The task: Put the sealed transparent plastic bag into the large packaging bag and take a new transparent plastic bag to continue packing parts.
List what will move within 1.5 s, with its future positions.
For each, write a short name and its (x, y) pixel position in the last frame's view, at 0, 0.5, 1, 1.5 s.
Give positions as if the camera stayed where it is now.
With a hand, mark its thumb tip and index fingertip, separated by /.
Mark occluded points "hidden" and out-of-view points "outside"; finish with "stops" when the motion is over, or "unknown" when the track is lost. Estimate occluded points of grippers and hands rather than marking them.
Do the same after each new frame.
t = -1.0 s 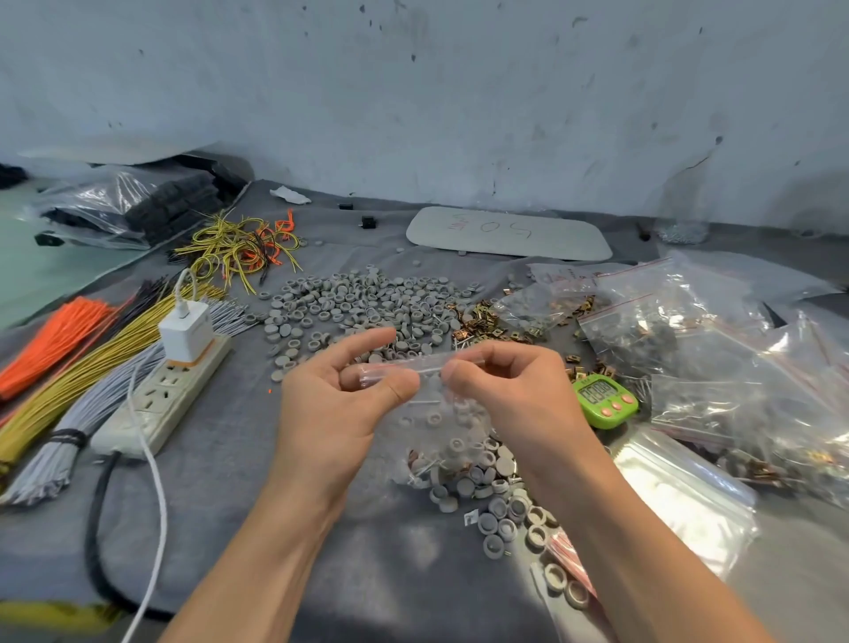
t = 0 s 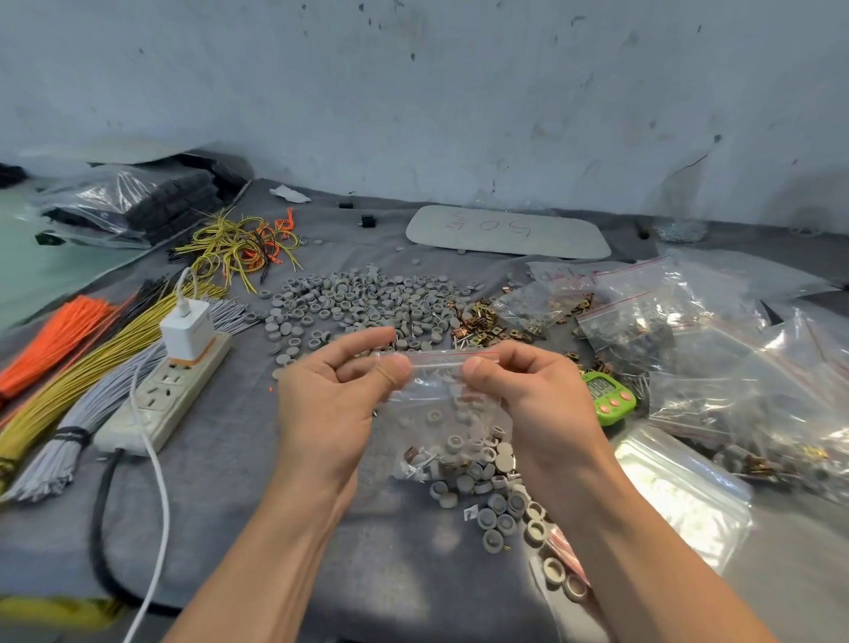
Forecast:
small clear zip bag of parts: (440, 416) (447, 423) (452, 419) (672, 369)
left hand: (415, 365)/(400, 333) (441, 379)/(432, 343) (406, 357)/(415, 336) (550, 283)/(542, 248)
right hand: (451, 370)/(464, 375) (449, 374)/(448, 373) (465, 358)/(447, 365) (695, 342)/(681, 346)

